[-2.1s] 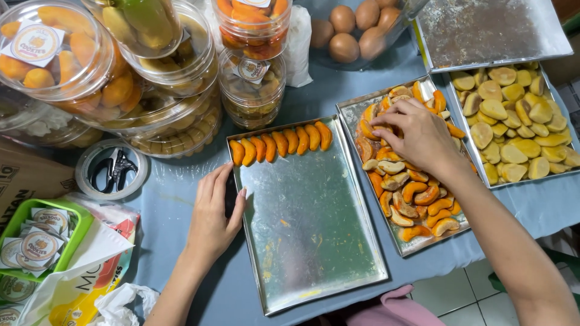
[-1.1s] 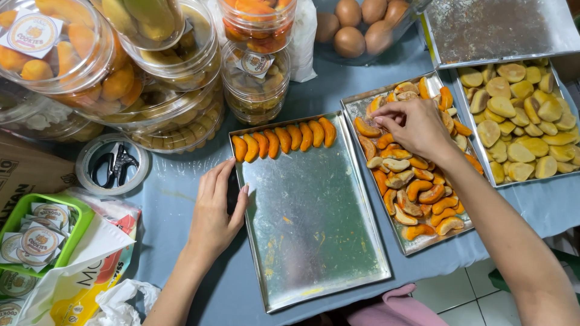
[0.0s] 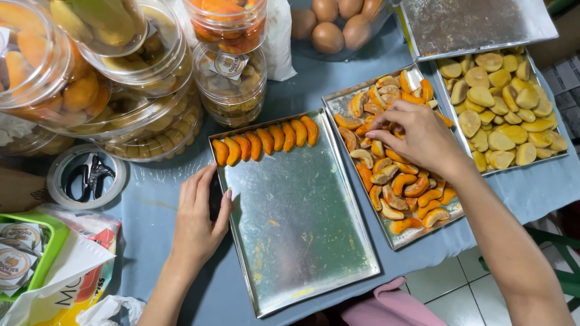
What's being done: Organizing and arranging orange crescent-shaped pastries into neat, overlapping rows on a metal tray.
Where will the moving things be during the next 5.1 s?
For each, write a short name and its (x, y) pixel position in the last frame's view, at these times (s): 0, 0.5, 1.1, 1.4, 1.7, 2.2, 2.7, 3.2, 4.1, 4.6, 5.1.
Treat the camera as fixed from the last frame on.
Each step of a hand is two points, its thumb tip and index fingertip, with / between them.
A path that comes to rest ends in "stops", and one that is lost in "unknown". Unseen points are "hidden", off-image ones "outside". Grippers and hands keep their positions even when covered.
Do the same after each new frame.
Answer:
orange crescent pastry: (430, 196) (430, 196) (430, 196) (430, 201) (408, 179) (325, 131) (324, 129) (317, 125) (318, 126) (316, 121) (366, 110)
right hand: (370, 139)/(373, 131) (390, 146)/(392, 141) (431, 212)/(428, 190) (430, 211)/(429, 193) (408, 193)/(411, 175) (321, 121)/(340, 126) (327, 139)/(326, 123) (323, 132)/(322, 123) (321, 139)/(316, 118) (317, 126)/(328, 121) (359, 115)/(387, 122)

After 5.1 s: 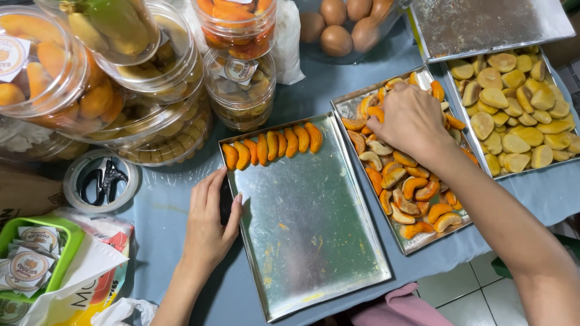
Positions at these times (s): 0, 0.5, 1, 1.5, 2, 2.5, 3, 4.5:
right hand: (368, 118)/(396, 126) (285, 172)/(266, 139) (277, 179)/(263, 144) (277, 177)/(267, 145) (284, 147)/(281, 133) (281, 151)/(276, 146) (276, 153)/(268, 145) (317, 131)/(314, 115)

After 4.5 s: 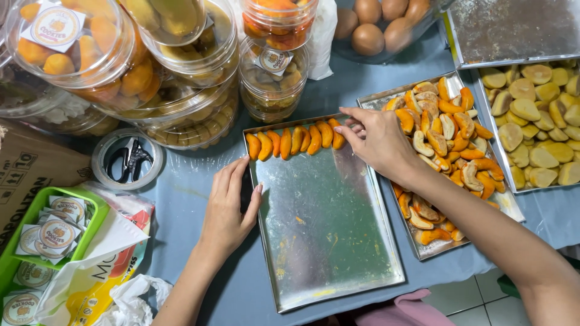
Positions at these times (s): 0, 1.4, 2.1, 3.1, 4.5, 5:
orange crescent pastry: (467, 99) (467, 99) (467, 99) (467, 99) (442, 90) (446, 91)
left hand: (260, 186)/(249, 158) (288, 161)/(290, 139) (283, 163)/(290, 142) stops
right hand: (341, 129)/(339, 113) (300, 154)/(300, 148) (323, 132)/(322, 118) (324, 142)/(323, 129) (436, 101)/(446, 84) (453, 98)/(447, 82)

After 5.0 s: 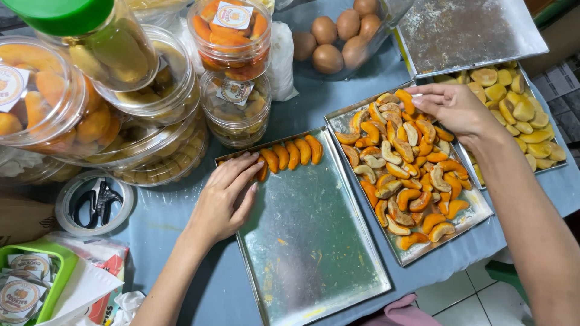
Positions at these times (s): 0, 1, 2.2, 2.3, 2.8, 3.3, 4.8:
orange crescent pastry: (405, 101) (325, 144) (327, 150) (328, 152) (326, 150) (330, 147) (329, 172)
left hand: (256, 186)/(262, 163) (256, 186)/(263, 165) (255, 186)/(263, 166) (255, 186)/(263, 166) (254, 186)/(263, 166) (306, 174)/(318, 170) (308, 170)/(320, 164)
right hand: (412, 106)/(406, 92) (329, 143)/(327, 136) (332, 161)/(323, 140) (332, 162)/(323, 144) (335, 167)/(331, 139) (332, 155)/(333, 138) (336, 178)/(336, 169)

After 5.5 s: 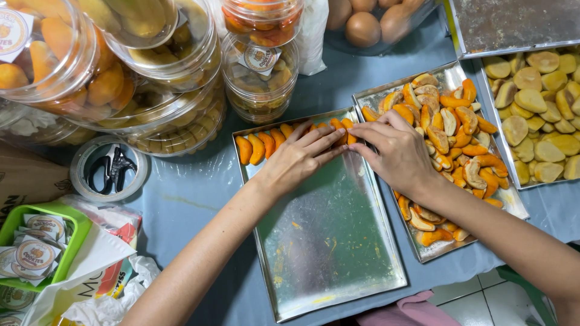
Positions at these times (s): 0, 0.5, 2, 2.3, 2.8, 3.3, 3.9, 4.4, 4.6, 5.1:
left hand: (332, 152)/(343, 148) (337, 152)/(344, 125) (318, 192)/(286, 140) (318, 191)/(286, 141) (316, 190)/(286, 140) (315, 189)/(285, 140) (318, 195)/(299, 143) (318, 197)/(298, 144) (328, 208)/(298, 143) (245, 178)/(234, 147)
right hand: (354, 144)/(353, 133) (354, 137)/(349, 123) (299, 183)/(290, 138) (347, 146)/(342, 120) (342, 148)/(341, 123) (338, 146)/(338, 118) (330, 149)/(325, 133) (318, 151)/(311, 134) (316, 149)/(312, 135) (392, 117)/(399, 104)

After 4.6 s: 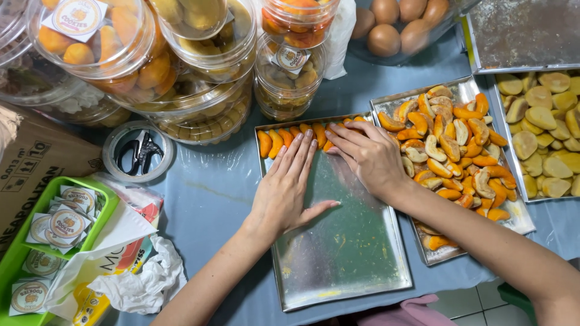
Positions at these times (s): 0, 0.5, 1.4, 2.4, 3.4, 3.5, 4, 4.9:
orange crescent pastry: hidden (413, 121) (276, 177) (269, 172) stops
orange crescent pastry: (390, 123) (390, 123) (390, 123) (388, 123) (286, 171) stops
left hand: (339, 205)/(315, 141) (265, 168)/(256, 139) (240, 177)/(253, 152) (269, 181)/(264, 158) (270, 179)/(263, 160) (270, 179)/(263, 160) (270, 179)/(263, 160) (284, 184)/(271, 163)
right hand: (330, 149)/(327, 135) (405, 123)/(413, 112) (279, 188)/(276, 162) (398, 128)/(396, 113) (288, 174)/(285, 159) (286, 175)/(284, 160) (286, 183)/(282, 160) (345, 136)/(338, 128)

